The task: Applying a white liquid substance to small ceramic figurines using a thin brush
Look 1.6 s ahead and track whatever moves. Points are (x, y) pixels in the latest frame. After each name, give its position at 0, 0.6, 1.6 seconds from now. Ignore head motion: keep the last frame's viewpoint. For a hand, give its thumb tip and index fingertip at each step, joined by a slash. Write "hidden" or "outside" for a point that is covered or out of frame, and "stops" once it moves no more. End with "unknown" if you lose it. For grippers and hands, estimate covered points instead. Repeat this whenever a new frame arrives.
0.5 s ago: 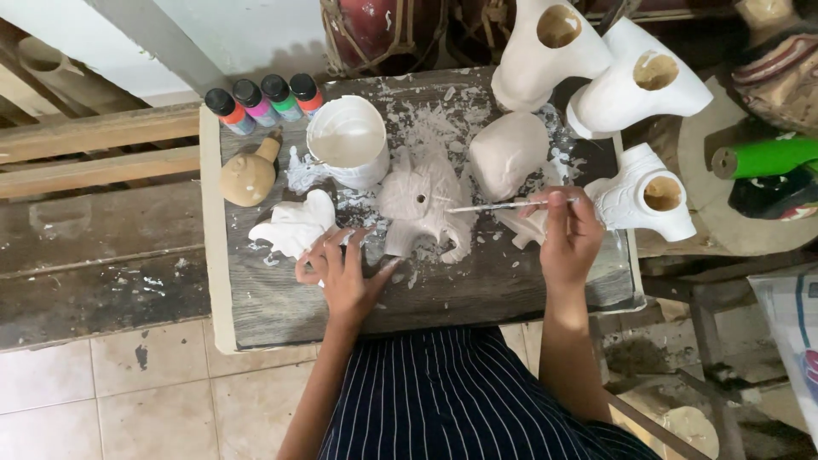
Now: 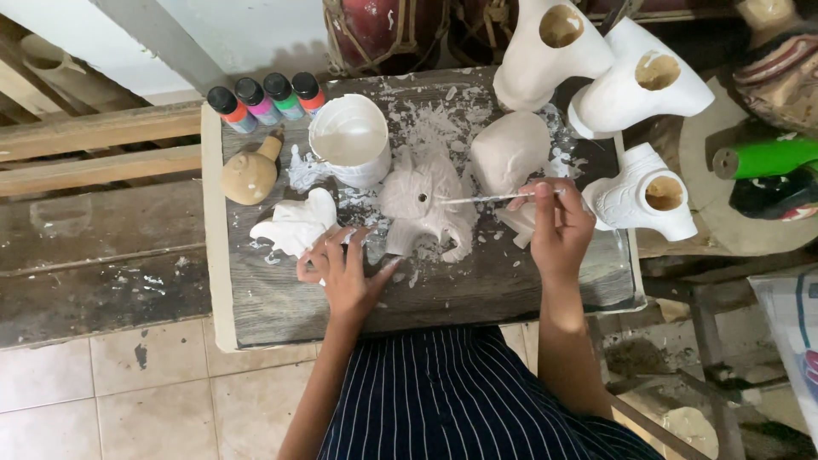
left hand: (399, 260)/(366, 231) (396, 258)/(366, 234) (380, 263)/(360, 242)
right hand: (543, 187)/(527, 199) (542, 181)/(524, 196) (570, 211)/(547, 217)

